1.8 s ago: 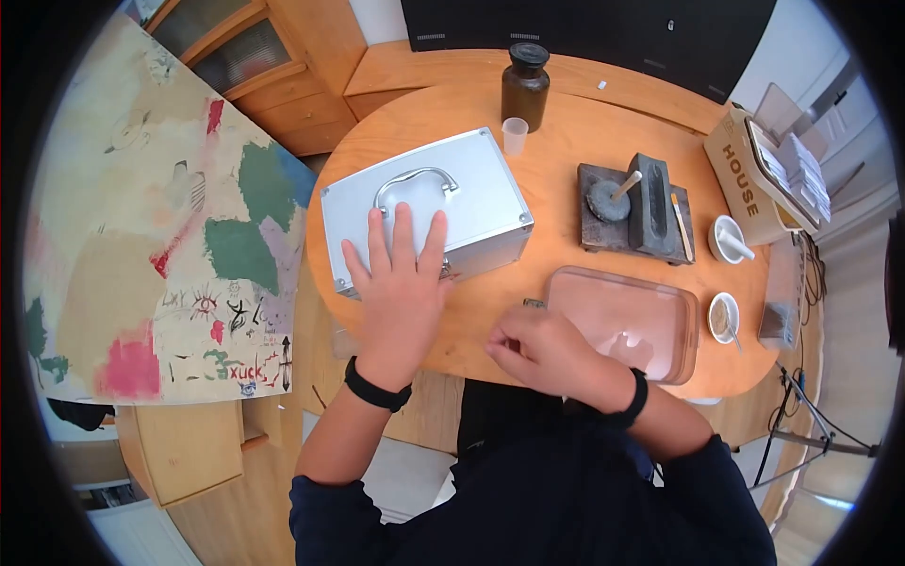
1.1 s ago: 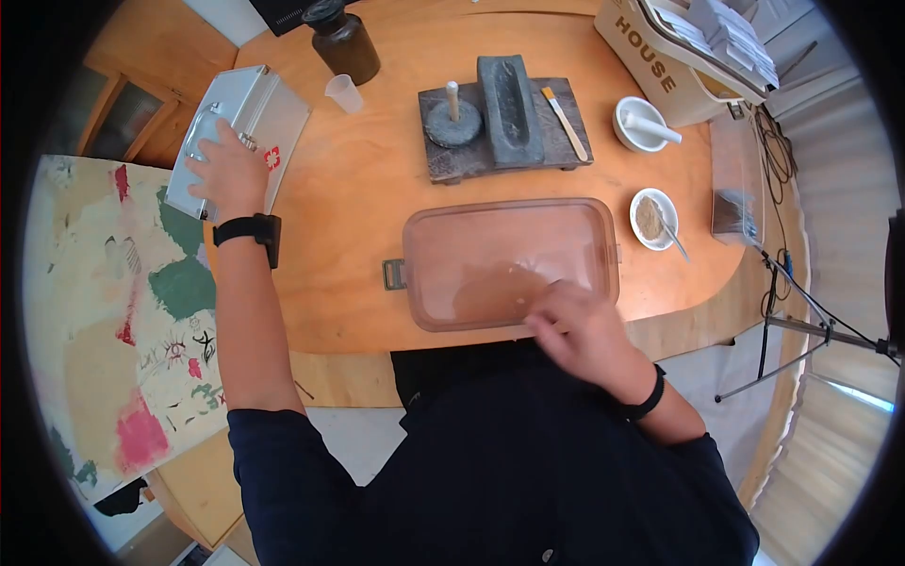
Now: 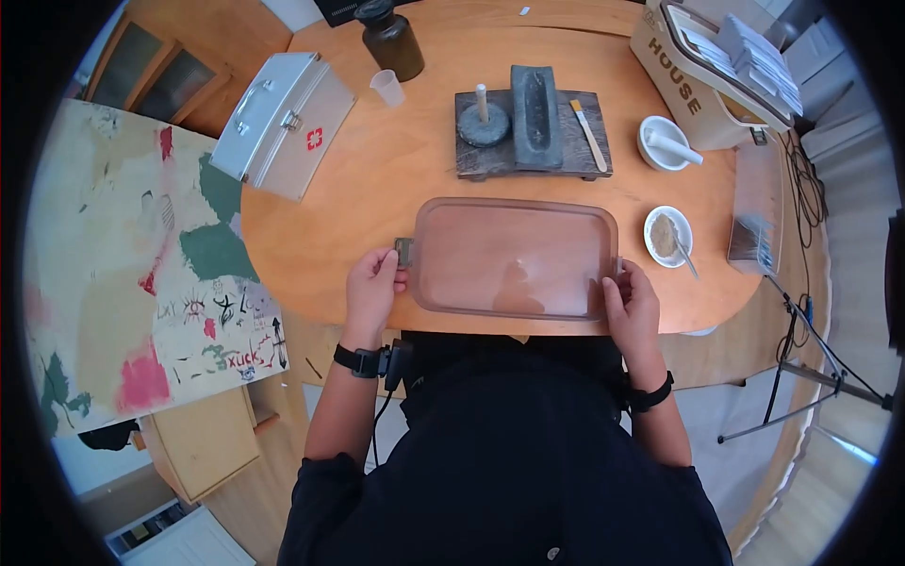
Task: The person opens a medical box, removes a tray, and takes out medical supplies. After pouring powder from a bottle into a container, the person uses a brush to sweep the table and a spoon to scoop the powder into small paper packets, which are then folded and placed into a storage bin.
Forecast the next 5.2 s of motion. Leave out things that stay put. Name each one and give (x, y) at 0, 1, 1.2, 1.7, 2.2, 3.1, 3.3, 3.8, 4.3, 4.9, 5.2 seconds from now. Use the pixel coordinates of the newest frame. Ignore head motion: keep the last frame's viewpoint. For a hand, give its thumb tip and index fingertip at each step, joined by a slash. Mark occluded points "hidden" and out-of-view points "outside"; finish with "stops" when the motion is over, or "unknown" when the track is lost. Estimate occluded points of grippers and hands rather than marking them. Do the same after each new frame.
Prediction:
left hand: (392, 254)/(399, 255) (492, 297)/(509, 239) (492, 301)/(508, 242) (501, 309)/(512, 256) (492, 316)/(506, 259) stops
right hand: (606, 280)/(617, 264) (523, 350)/(522, 335) (519, 346)/(520, 331) (520, 349)/(521, 338) (510, 352)/(507, 338) (507, 347)/(510, 332) (507, 347)/(510, 332) (505, 349)/(510, 334) (505, 348)/(506, 332) stops

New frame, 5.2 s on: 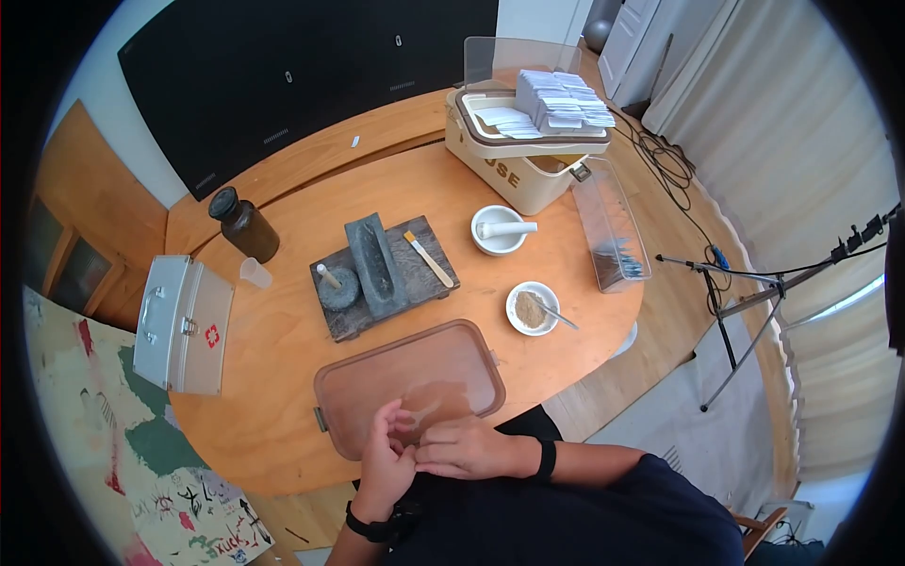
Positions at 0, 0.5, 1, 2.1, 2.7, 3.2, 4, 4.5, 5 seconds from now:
left hand: (413, 448)/(399, 402) (414, 450)/(401, 403) (411, 447)/(399, 401) (419, 445)/(399, 402) (420, 446)/(400, 404) (336, 438)/(318, 421) (321, 426)/(301, 406) (322, 437)/(320, 426) (326, 444)/(322, 432)
right hand: (424, 470)/(417, 459) (423, 473)/(415, 462) (423, 468)/(416, 457) (424, 467)/(420, 455) (425, 469)/(415, 457) (481, 382)/(483, 378) (489, 366)/(492, 360) stops

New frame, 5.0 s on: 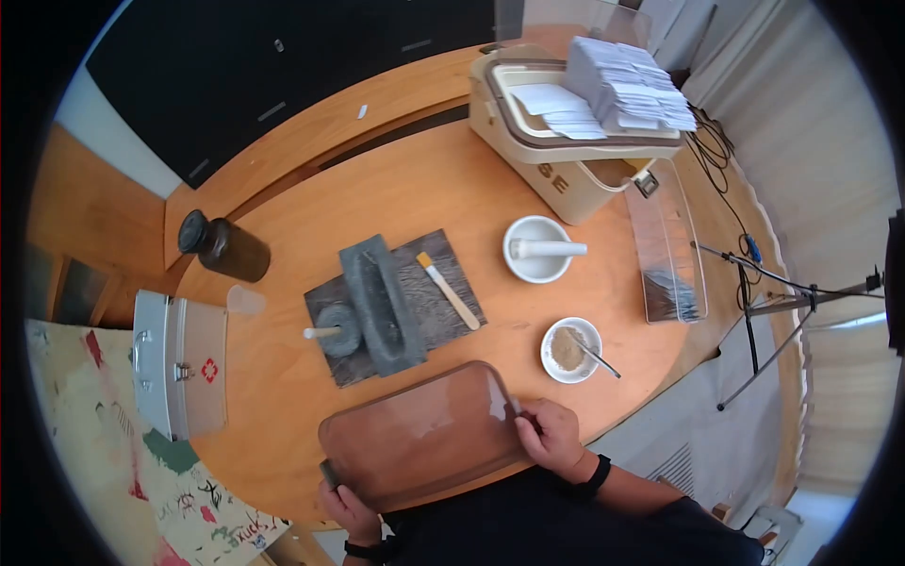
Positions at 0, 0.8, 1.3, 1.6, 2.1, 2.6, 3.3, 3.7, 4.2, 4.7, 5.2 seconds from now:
translucent brown plastic tray: (421, 436) (419, 425) (364, 452) (359, 440) (419, 424) stops
small clear plastic bag: hidden hidden hidden hidden hidden hidden hidden (703, 269) (443, 389) (449, 378) (449, 381)
left hand: (340, 488)/(335, 472) (340, 484)/(341, 480) (288, 495)/(279, 485) (290, 491)/(277, 479) (344, 493)/(329, 480) (343, 488)/(323, 475) (341, 489)/(321, 479) (350, 491)/(332, 483) stops
right hand: (515, 419)/(515, 412) (520, 413)/(519, 405) (443, 471)/(449, 462) (445, 461)/(448, 447) (513, 428)/(516, 412) (517, 426)/(523, 405) (697, 272)/(695, 268) (724, 272)/(725, 265) (466, 383)/(467, 379) (467, 374)/(459, 365) (470, 374)/(464, 367)

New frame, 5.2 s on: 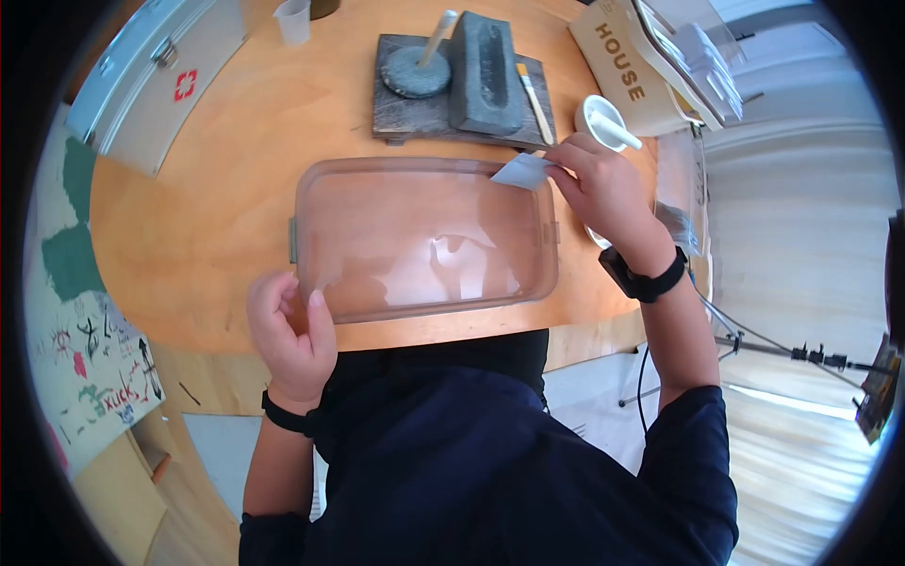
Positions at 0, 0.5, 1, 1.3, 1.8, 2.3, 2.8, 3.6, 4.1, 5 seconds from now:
small clear plastic bag: (522, 171) (728, 207) (696, 215) hidden hidden hidden hidden hidden hidden hidden
left hand: (309, 297)/(293, 275) (303, 294)/(281, 268) (297, 294)/(277, 270) (298, 295)/(280, 271) (307, 301)/(284, 276) (314, 297)/(288, 279) (313, 298)/(296, 278) (306, 295)/(295, 274) (304, 293)/(274, 251) (312, 292)/(288, 256)
right hand: (553, 170)/(551, 159) (749, 218)/(748, 212) (711, 222)/(711, 212) (703, 229)/(705, 221) (561, 257)/(565, 253) (560, 249)/(559, 248) stops

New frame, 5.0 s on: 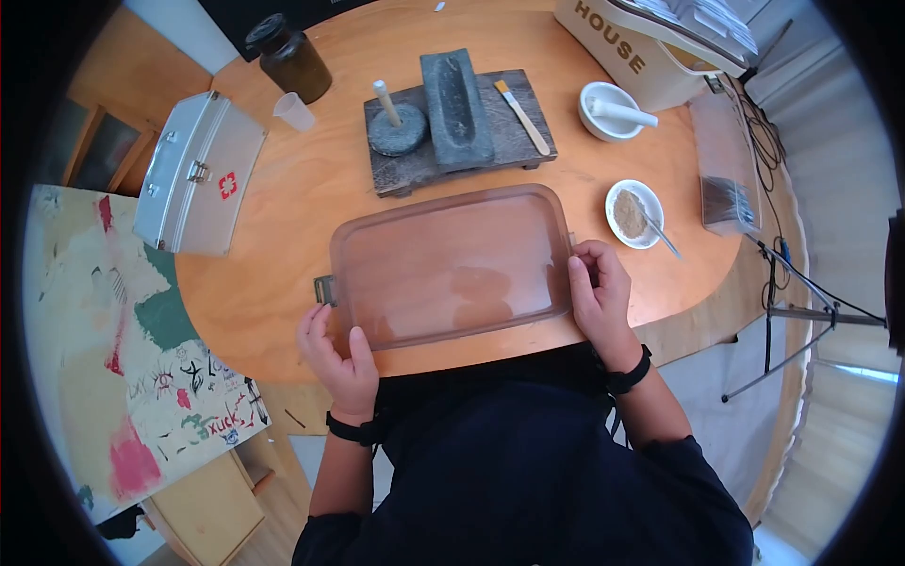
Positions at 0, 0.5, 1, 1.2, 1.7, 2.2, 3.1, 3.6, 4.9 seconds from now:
brown glass bottle: (297, 67) (297, 67) (297, 67) (297, 67) (297, 67) (297, 67) (297, 67) (297, 67) (265, 35)
dark glass bottle stopper: (266, 31) (266, 31) (266, 31) (266, 31) (266, 31) (266, 31) (266, 31) (266, 31) (180, 7)
left hand: (353, 332)/(328, 307) (349, 336)/(325, 306) (360, 336)/(331, 309) (362, 336)/(326, 307) (362, 333)/(327, 301) (356, 338)/(323, 306) (361, 338)/(326, 305) (308, 296)/(260, 263) (230, 9)/(221, 4)
right hand: (571, 259)/(574, 252) (580, 260)/(583, 251) (591, 255)/(596, 251) stops

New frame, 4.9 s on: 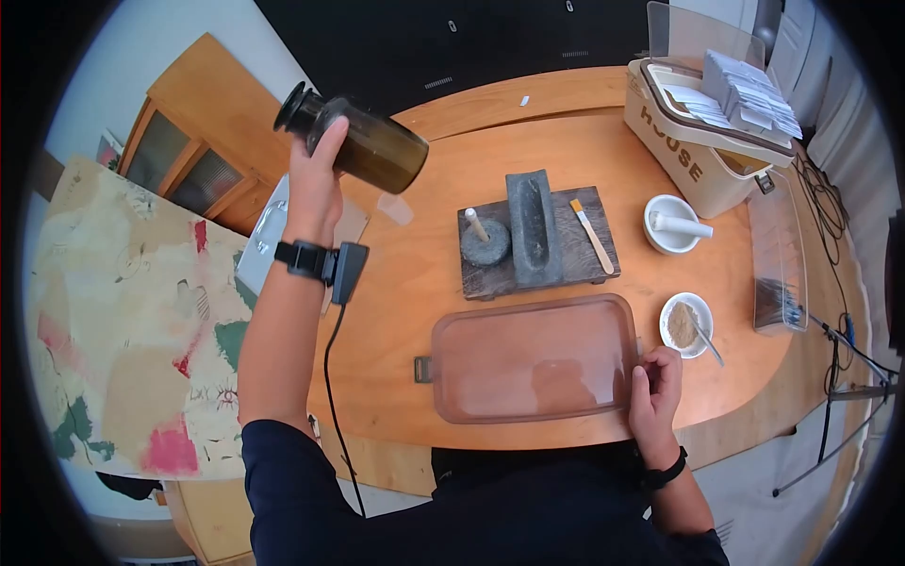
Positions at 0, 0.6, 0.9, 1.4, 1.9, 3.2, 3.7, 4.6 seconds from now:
brown glass bottle: (372, 149) (496, 392) (525, 389) (523, 378) (500, 349) (461, 342) (443, 328) (426, 355)
dark glass bottle stopper: (293, 108) (546, 377) (575, 379) (597, 394) (631, 384) (660, 375) stops
left hand: (339, 121)/(329, 108) (510, 414)/(517, 345) (528, 409)/(552, 353) (525, 407)/(552, 351) (524, 382)/(554, 356) (494, 369)/(507, 351) (467, 367)/(495, 333) (449, 386)/(481, 348)
right hand: (640, 369)/(645, 361) (575, 405)/(601, 362) (550, 377)/(578, 339) (585, 407)/(595, 360) (604, 387)/(637, 348) (627, 375)/(664, 339) stops

